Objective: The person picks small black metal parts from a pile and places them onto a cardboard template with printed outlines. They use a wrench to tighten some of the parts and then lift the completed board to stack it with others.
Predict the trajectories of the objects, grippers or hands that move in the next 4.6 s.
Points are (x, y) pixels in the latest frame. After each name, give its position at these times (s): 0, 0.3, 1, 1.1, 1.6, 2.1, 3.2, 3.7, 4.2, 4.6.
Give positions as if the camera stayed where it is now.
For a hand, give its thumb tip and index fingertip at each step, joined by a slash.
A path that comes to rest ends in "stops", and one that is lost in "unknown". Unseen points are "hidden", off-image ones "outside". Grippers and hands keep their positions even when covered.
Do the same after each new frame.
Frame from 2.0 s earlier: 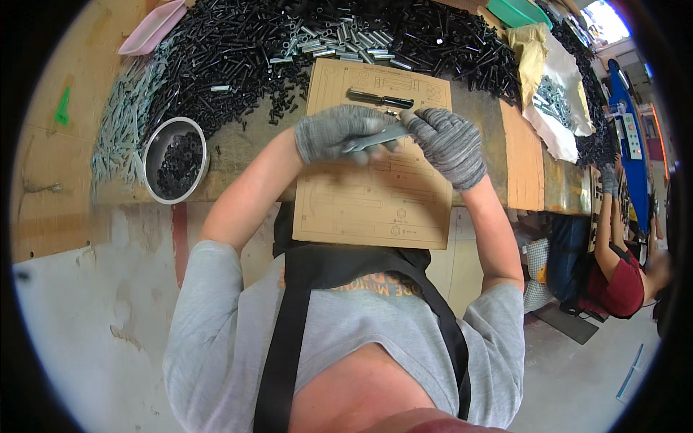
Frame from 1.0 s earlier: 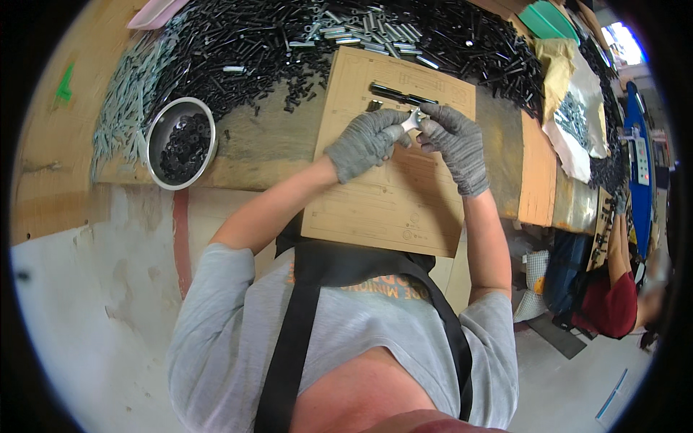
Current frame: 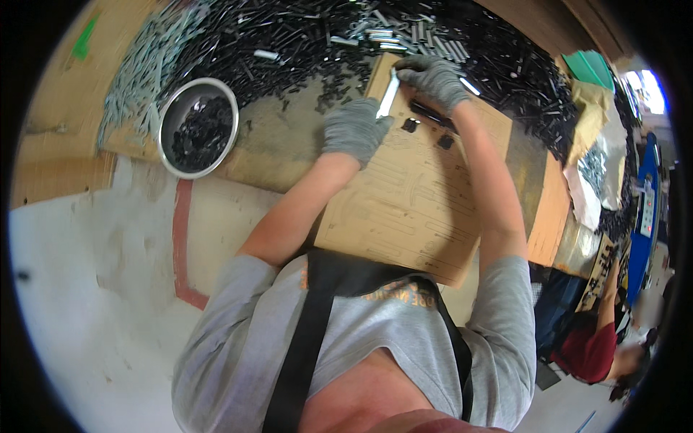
pair of long black bolts: hidden hidden hidden hidden hidden (534, 184) (498, 168) (482, 164) stops
long black hex bolt: hidden hidden hidden hidden hidden (532, 170) (532, 170) (532, 170) (532, 170) (515, 174)
left hand: (389, 121)/(369, 114) (389, 120)/(369, 111) (336, 107)/(325, 102) (330, 107)/(321, 107) (324, 105)/(326, 109) (351, 89)/(353, 91) (478, 162)/(469, 147) (467, 153)/(466, 143) (465, 158)/(468, 143) (443, 138)/(444, 130)
right hand: (395, 72)/(392, 65) (394, 76)/(396, 59) (527, 110)/(530, 94) (527, 98)/(523, 76) (539, 127)/(544, 119) (541, 189)/(546, 183) (512, 181)/(513, 176) (483, 177)/(491, 166) (506, 169)/(514, 163) (510, 176)/(520, 158)

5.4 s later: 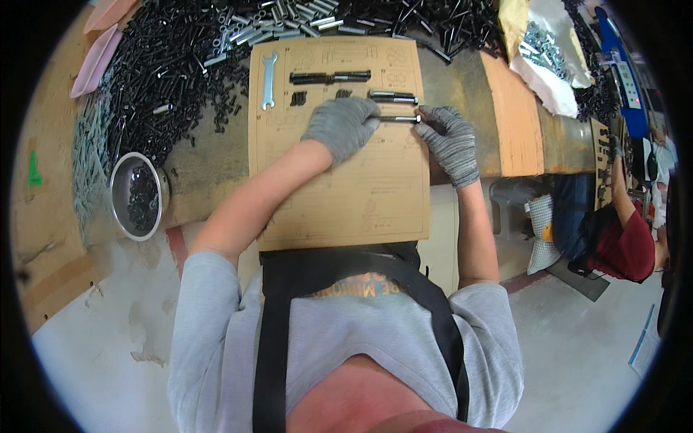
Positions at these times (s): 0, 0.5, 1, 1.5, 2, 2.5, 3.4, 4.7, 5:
long black hex bolt: (435, 52) (441, 65) (390, 130) (315, 231) stops
left hand: (376, 124)/(372, 113) (281, 124)/(279, 107) (290, 211)/(290, 199) (309, 234)/(303, 210) (307, 238)/(300, 207) (220, 55)/(223, 51) (364, 144)/(361, 134) outside outside
right hand: (421, 128)/(423, 112) (449, 69)/(459, 66) (324, 231)/(321, 217) (343, 232)/(339, 220) (348, 226)/(348, 203) (447, 134)/(449, 129) (437, 119)/(436, 110) (453, 97)/(450, 96) (451, 98)/(448, 98)

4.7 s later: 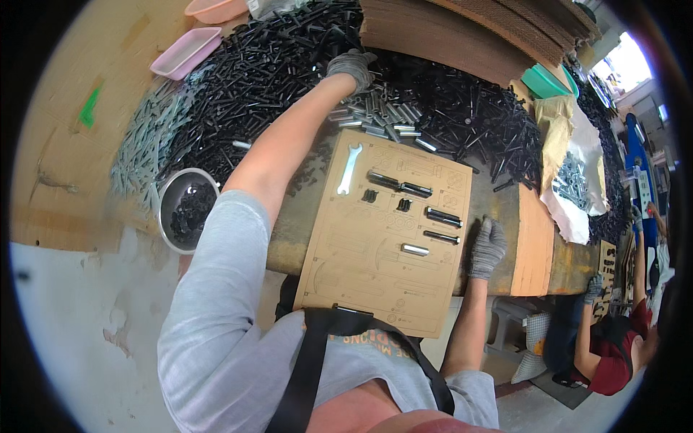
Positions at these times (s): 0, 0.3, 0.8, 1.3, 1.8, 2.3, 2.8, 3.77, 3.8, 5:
black T-shaped anchor bolt: hidden hidden hidden (456, 182) (399, 258) (393, 259) (398, 260) (406, 257) stops
black T-shaped anchor bolt: hidden hidden hidden hidden hidden (330, 144) (340, 291) (348, 284) stops
left hand: (375, 75)/(371, 59) (385, 69)/(385, 63) (362, 62)/(358, 63) (420, 182)/(430, 176) (339, 70)/(334, 62) (290, 125)/(307, 128) (318, 280)/(317, 259) (381, 267)/(385, 243) (381, 266)/(385, 242) (197, 192)/(194, 189)
right hand: (488, 221)/(485, 219) (485, 221)/(483, 220) (483, 220)/(481, 220) (462, 188)/(446, 164) (405, 268)/(409, 256) (414, 243)/(414, 230) (378, 291)/(379, 281) (442, 268)/(444, 259) (442, 269)/(444, 260) (481, 254)/(484, 248)

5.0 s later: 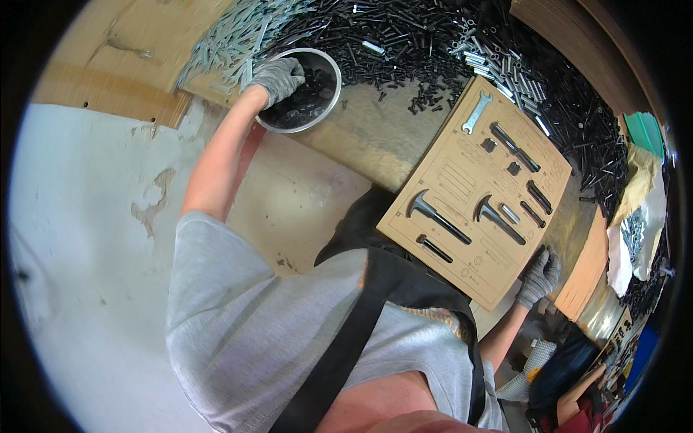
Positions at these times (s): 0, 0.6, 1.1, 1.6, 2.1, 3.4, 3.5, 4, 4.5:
bunch of black washers: hidden (296, 71) (506, 111) (511, 123) (512, 123) hidden hidden (500, 119) (502, 116)
left hand: (301, 80)/(297, 77) (300, 73)/(298, 72) (505, 112)/(501, 104) (496, 108)/(496, 103) (317, 53)/(319, 48) (500, 118)/(499, 109) (497, 116)/(497, 109) (498, 116)/(497, 109) (423, 137)/(419, 128)
right hand: (545, 252)/(548, 248) (544, 251)/(546, 248) (561, 237)/(563, 232) (562, 178)/(563, 172) (521, 141)/(519, 136) (512, 131)/(515, 124) (509, 129)/(511, 124) (505, 121)/(507, 121) (531, 257)/(531, 256)

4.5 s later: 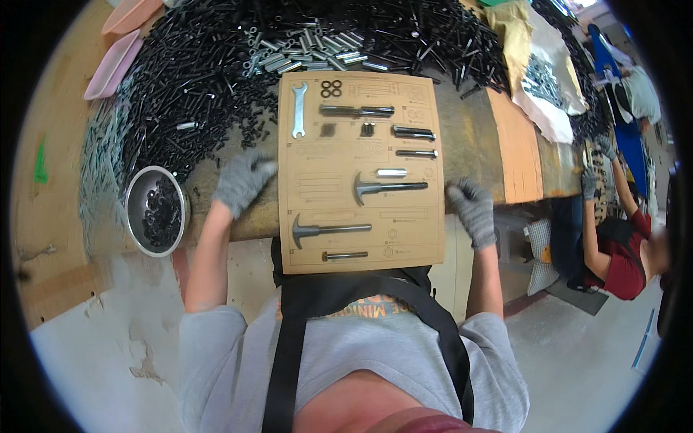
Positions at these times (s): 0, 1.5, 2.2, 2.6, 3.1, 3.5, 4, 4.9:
silver open-ended wrench: (299, 109) (361, 109) (489, 126) (499, 132) stops
printed cardboard template: (361, 169) (396, 175) (507, 181) (514, 176) (520, 178) stops
pair of long black bolts: (413, 133) (455, 143) (540, 167) (547, 171) stops
long black hex bolt: (416, 154) (471, 167) (548, 188) (554, 197) stops
long black hex bolt: (344, 255) (392, 260) (500, 242) (512, 245) stops
silver metal sleeve: (391, 173) (435, 179) (528, 190) (538, 194) stops
black T-shaped anchor bolt: (387, 187) (431, 193) (524, 200) (534, 203) stops
black T-shaped anchor bolt: (328, 229) (377, 233) (495, 222) (505, 225) stops
bunch of black washers: (331, 89) (379, 89) (502, 119) (514, 123) stops
left hand: (274, 166)/(269, 159) (324, 189)/(323, 187) (471, 184)/(469, 183) (485, 193)/(481, 181) (289, 151)/(287, 144) (135, 129)/(136, 129) (135, 145)/(131, 144) (192, 134)/(185, 127)
right hand: (450, 186)/(450, 184) (469, 211)/(472, 205) (545, 220)/(546, 215) (556, 210)/(558, 206) (358, 115)/(353, 108) (289, 139)/(291, 133) (289, 139)/(293, 135) (365, 130)/(366, 117)

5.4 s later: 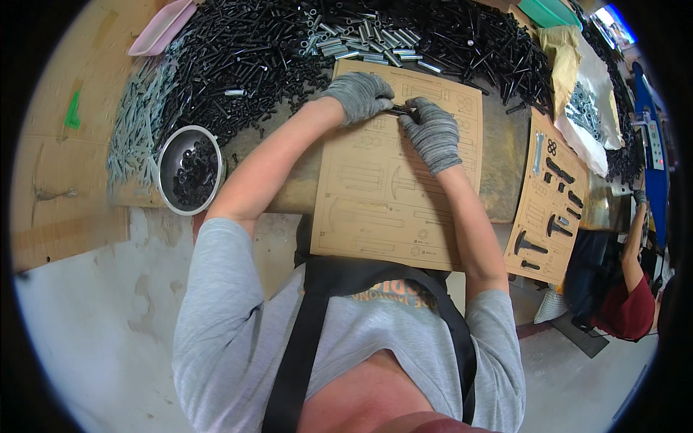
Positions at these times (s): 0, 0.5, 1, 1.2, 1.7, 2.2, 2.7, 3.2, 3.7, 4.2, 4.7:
pair of black bolts: (400, 110) (389, 106) (389, 104) (388, 103) (388, 103) (386, 104) (386, 104) (384, 104) (389, 107) stops
pair of black bolts: hidden hidden hidden hidden hidden hidden (422, 139) (436, 124) (421, 112) (425, 110) (427, 110)
left hand: (388, 106)/(386, 97) (283, 71)/(266, 71) (284, 81)/(270, 75) (282, 79)/(272, 72) (286, 79)/(268, 74) (344, 117)/(337, 111) (403, 153)/(396, 136) (381, 110)/(372, 94) (393, 113)/(388, 101) (394, 111)/(386, 87) (326, 94)/(303, 73)
right hand: (402, 117)/(409, 108) (406, 111)/(413, 97) (406, 110)/(409, 100) (405, 109)/(409, 100) (409, 103)/(410, 96) (382, 118)/(378, 117) (448, 140)/(445, 133) (443, 132)/(442, 121) (420, 116)/(422, 106) (423, 118)/(429, 98) (482, 133)/(486, 126)

